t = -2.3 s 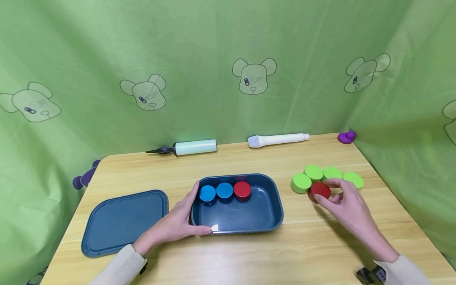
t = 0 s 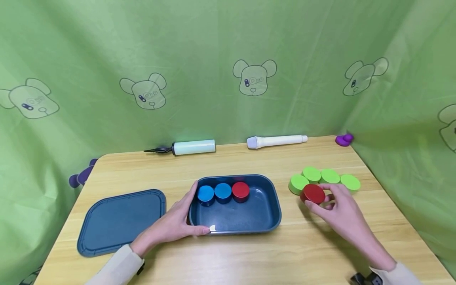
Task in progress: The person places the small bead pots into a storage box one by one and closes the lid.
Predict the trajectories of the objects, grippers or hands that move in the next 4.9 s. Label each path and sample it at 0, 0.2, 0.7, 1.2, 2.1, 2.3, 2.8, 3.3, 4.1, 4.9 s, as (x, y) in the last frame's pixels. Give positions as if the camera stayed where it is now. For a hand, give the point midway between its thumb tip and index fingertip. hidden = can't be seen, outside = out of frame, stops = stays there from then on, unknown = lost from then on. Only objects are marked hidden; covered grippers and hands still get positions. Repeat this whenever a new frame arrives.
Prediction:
red bead pot: (313, 195) (310, 193) (303, 188) (294, 183) (273, 177) (269, 178) (263, 184) (259, 189) stops
right hand: (320, 193) (318, 192) (311, 187) (303, 182) (283, 176) (279, 177) (272, 182) (268, 187) stops

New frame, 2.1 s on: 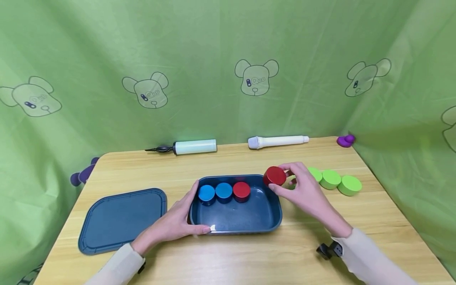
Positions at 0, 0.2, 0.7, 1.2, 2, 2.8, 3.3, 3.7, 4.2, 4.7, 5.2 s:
red bead pot: (274, 177) (270, 178) (264, 184) (259, 189) stops
right hand: (284, 177) (280, 177) (273, 183) (270, 187) (271, 191) (269, 189) (271, 185) (281, 182) (301, 178) (322, 177) (339, 175)

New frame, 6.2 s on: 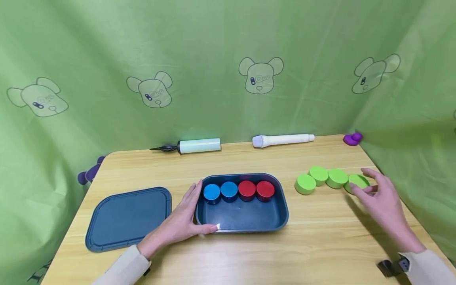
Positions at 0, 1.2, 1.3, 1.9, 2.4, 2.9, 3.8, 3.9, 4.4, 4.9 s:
green bead pot: (357, 184) (362, 186) (363, 186) (357, 183) (340, 183) (316, 185) (280, 193) (275, 195) (254, 198) (234, 204)
right hand: (365, 177) (369, 182) (371, 183) (364, 179) (347, 181) (325, 183) (288, 192) (284, 193) (264, 197) (244, 203)

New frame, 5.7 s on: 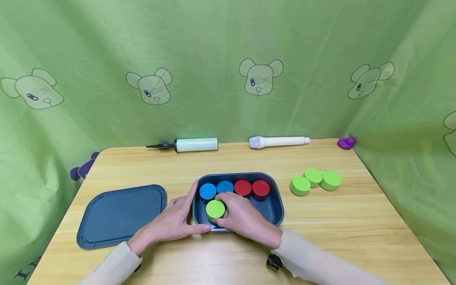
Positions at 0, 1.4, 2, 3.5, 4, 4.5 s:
right hand: (226, 209) (225, 207) (240, 199) (305, 180) (325, 178) (344, 177)

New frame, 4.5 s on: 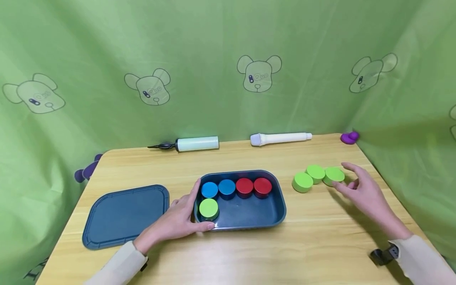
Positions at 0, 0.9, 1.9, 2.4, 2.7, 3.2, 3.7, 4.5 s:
green bead pot: (333, 176) (336, 177) (342, 172) (322, 172) (310, 174) (290, 178) (269, 187) (238, 201)
right hand: (347, 173) (343, 177) (350, 171) (331, 171) (320, 172) (299, 178) (278, 187) (247, 200)

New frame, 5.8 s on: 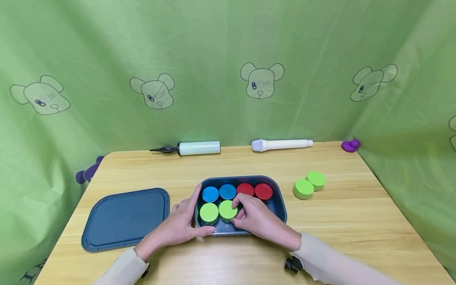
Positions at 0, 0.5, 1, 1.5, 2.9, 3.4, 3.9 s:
right hand: (243, 213) (244, 211) (249, 206) (261, 197) (308, 176) (323, 176) (326, 178)

